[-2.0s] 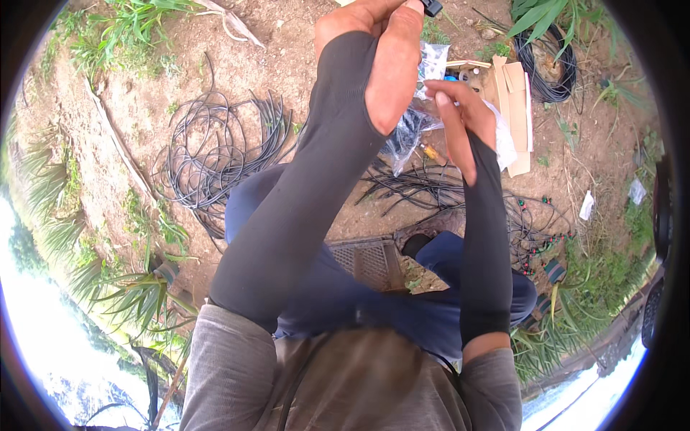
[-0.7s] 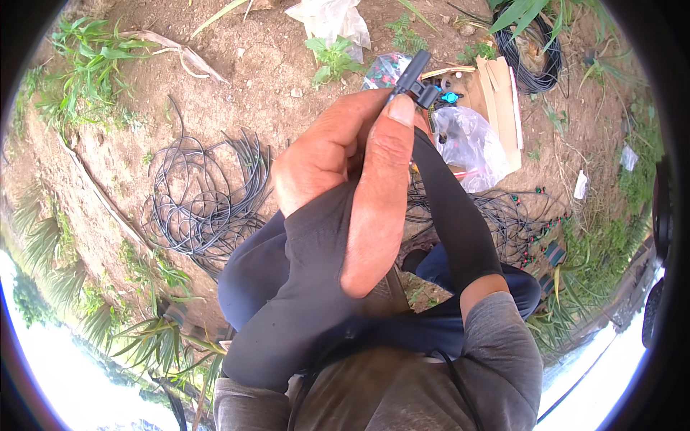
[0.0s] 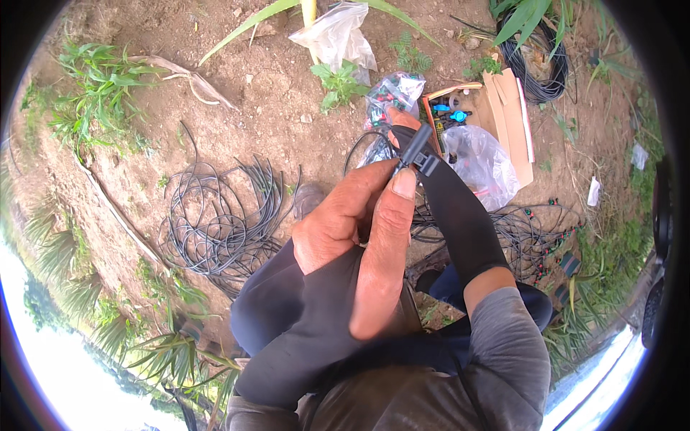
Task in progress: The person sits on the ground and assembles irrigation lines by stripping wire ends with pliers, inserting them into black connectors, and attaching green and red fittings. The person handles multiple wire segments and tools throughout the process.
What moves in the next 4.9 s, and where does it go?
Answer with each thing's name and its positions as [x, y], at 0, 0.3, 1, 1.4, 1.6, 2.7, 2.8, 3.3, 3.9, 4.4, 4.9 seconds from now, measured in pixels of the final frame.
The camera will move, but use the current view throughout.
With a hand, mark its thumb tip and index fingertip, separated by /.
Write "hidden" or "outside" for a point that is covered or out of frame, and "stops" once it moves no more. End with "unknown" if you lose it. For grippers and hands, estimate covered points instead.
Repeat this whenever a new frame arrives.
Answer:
black tube with black valve connector: [417, 150] [421, 152] [454, 175] [494, 276] [469, 317] [441, 384] [442, 387] [440, 386] [435, 392] [434, 391] [436, 385]
green and red sprinkler fitting: hidden hidden [471, 162] [526, 294] [493, 354] [472, 389] [471, 389] [462, 390] [455, 397] [455, 390] [458, 385]
left hand: [404, 175]/[407, 175] [407, 178]/[408, 178] [442, 195]/[442, 196] [487, 285]/[485, 274] [464, 321]/[461, 312] [436, 391]/[436, 378] [436, 395]/[437, 381] [435, 393]/[432, 383] [428, 399]/[427, 388] [429, 396]/[431, 387] [433, 391]/[428, 385]
right hand: [393, 128]/[389, 112] [401, 127]/[398, 112] [481, 172]/[478, 174] [527, 307]/[526, 291] [493, 367]/[497, 349] [468, 397]/[482, 378] [466, 396]/[480, 377] [457, 396]/[475, 378] [445, 400]/[449, 394] [442, 395]/[446, 384] [459, 392]/[458, 376]

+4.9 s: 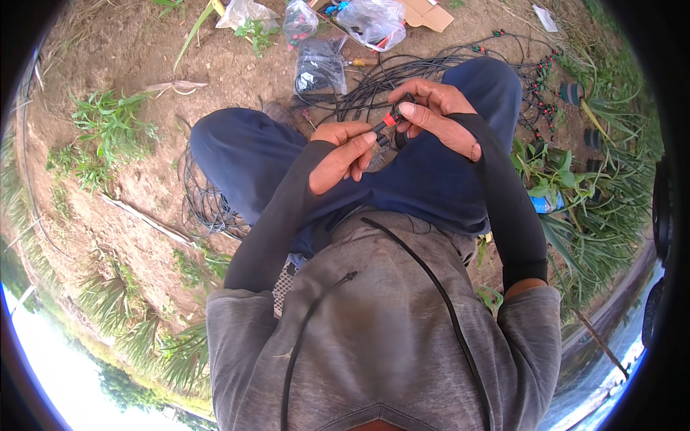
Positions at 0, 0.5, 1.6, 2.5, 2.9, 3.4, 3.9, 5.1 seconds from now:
black tube with black valve connector: [379, 130] [388, 122] [353, 62] [373, 47] [366, 74] [366, 98] [368, 118] [375, 119]
green and red sprinkler fitting: [399, 109] [413, 97] [356, 42] [388, 23] [384, 44] [387, 71] [392, 97] [397, 105]
yellow-handled pliers: hidden hidden hidden [552, 100] [425, 117] [410, 128] [408, 152] [415, 161]
left hand: [375, 134]/[381, 147] [388, 127]/[388, 144] [349, 57]/[361, 67] [367, 52]/[384, 63] [359, 75]/[377, 91] [362, 98]/[371, 110] [366, 124]/[367, 141] [377, 123]/[369, 134]
right hand: [400, 109]/[393, 103] [399, 110]/[398, 98] [433, 149]/[440, 154] [549, 124]/[533, 89] [443, 153]/[414, 113] [425, 162]/[400, 127] [415, 185]/[396, 127] [421, 194]/[391, 134]

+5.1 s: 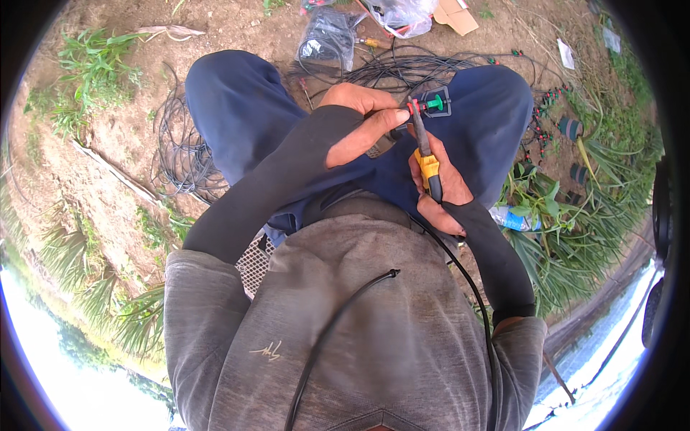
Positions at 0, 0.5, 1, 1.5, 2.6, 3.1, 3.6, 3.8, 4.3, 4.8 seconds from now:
black tube with black valve connector: [404, 111] [410, 108] [402, 106] [389, 77] [486, 102] [516, 82] [491, 88] [435, 68] [343, 79] [355, 56]
green and red sprinkler fitting: [432, 103] [438, 101] [430, 99] [407, 54] [562, 93] [620, 157] [571, 154] hidden hidden hidden
yellow-handled pliers: [427, 162] [433, 157] [426, 154] [438, 141] [570, 120] [609, 163] [565, 161] [571, 165] hidden hidden
left hand: [407, 116]/[392, 124] [410, 114]/[402, 119] [402, 113]/[393, 110] [383, 80]/[389, 94] [428, 117]/[434, 103] [279, 63]/[275, 62] [377, 64]/[375, 62] [412, 75]/[415, 61] [332, 83]/[327, 77] [343, 53]/[338, 53]
right hand: [423, 196]/[409, 128] [431, 187]/[417, 119] [430, 182]/[420, 112] [437, 177]/[439, 114] [559, 104]/[564, 85] [616, 150]/[612, 150] [568, 151]/[568, 155] [570, 152]/[571, 154] [457, 135]/[459, 136] [478, 125]/[475, 126]

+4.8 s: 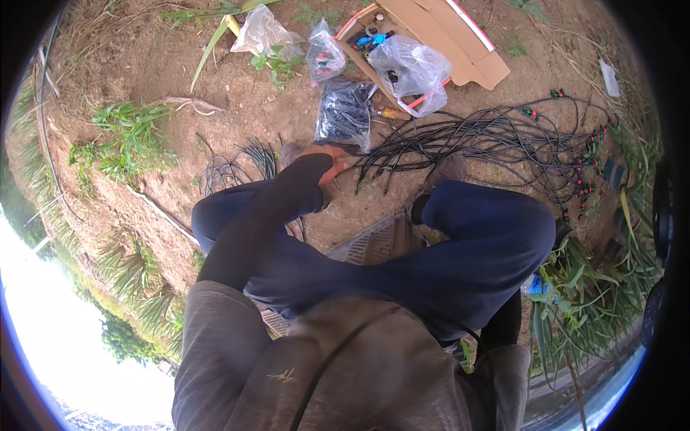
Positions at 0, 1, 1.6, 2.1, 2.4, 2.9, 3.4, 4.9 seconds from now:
plain black tube segment: hidden hidden hidden [255, 192] [201, 250] [224, 253] [180, 286] [247, 51]
left hand: [346, 160]/[345, 151] [281, 164]/[281, 158] [290, 170]/[292, 170] [259, 181]/[259, 178] [199, 249]/[203, 248] [215, 253]/[218, 250] [120, 291]/[121, 286] [237, 72]/[251, 67]
right hand: [507, 198]/[504, 197] [405, 217]/[399, 202] [409, 223]/[407, 209] [405, 221]/[402, 206] [398, 217]/[395, 202] [390, 235]/[387, 229] [392, 245]/[389, 242] [400, 94]/[397, 92]

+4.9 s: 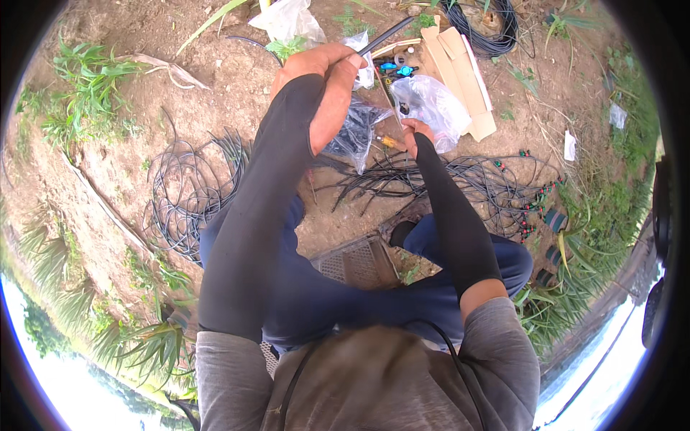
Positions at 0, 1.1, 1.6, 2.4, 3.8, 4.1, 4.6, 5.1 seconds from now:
plain black tube segment: [372, 45] [396, 94] [356, 231] [351, 304] [406, 298] [396, 332] [360, 371] [399, 350]
small black barbed connector: hidden [439, 133] [474, 268] [424, 335] [573, 316] [567, 316] [488, 301] [417, 360]
left hand: [353, 62]/[357, 62] [412, 95]/[412, 86] [437, 265]/[449, 254] [397, 332]/[409, 323] [124, 207]/[126, 182] [72, 200]/[77, 198] [343, 384]/[366, 361] [397, 354]/[407, 346]
right hand: [408, 128]/[404, 124] [445, 129]/[443, 130] [479, 278]/[481, 268] [429, 340]/[429, 333] [571, 324]/[573, 316] [565, 320]/[566, 310] [496, 309]/[494, 303] [420, 362]/[428, 361]

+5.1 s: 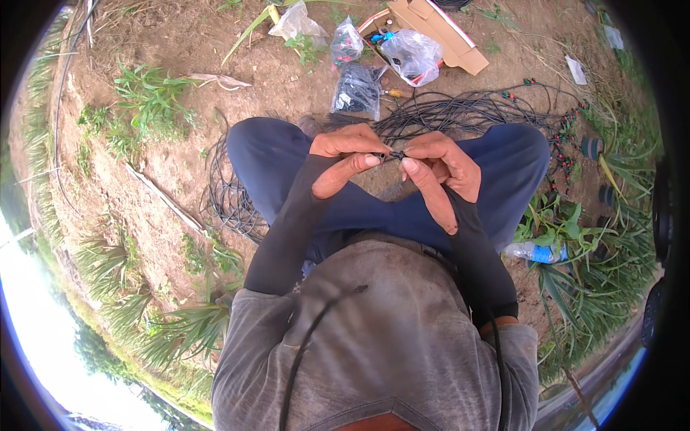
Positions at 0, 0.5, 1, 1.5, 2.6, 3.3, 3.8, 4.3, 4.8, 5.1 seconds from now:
yellow-handled pliers: hidden hidden hidden hidden [458, 187] [469, 179] [560, 166] [423, 176] [411, 197] [410, 199]
plain black tube segment: [379, 156] [380, 153] [382, 166] [387, 173] [363, 131] [377, 121] [391, 133] [370, 151] [376, 161] [376, 166]
small black barbed connector: [397, 155] [400, 154] [396, 166] [394, 173] [365, 126] hidden hidden [377, 147] [384, 156] [384, 162]
left hand: [378, 161]/[388, 152] [382, 162]/[392, 152] [384, 172]/[389, 163] [373, 175]/[387, 166] [364, 134]/[366, 140] [378, 123]/[382, 129] [387, 137]/[395, 142] [368, 154]/[379, 158] [374, 164]/[381, 169] [374, 170]/[380, 178]
right hand: [405, 163]/[410, 152] [410, 163]/[412, 156] [406, 173]/[409, 169] [403, 172]/[402, 174] [448, 190]/[451, 195] [473, 187]/[469, 181] [556, 193]/[552, 160] [432, 212]/[417, 172] [420, 224]/[407, 196] [419, 223]/[407, 204]

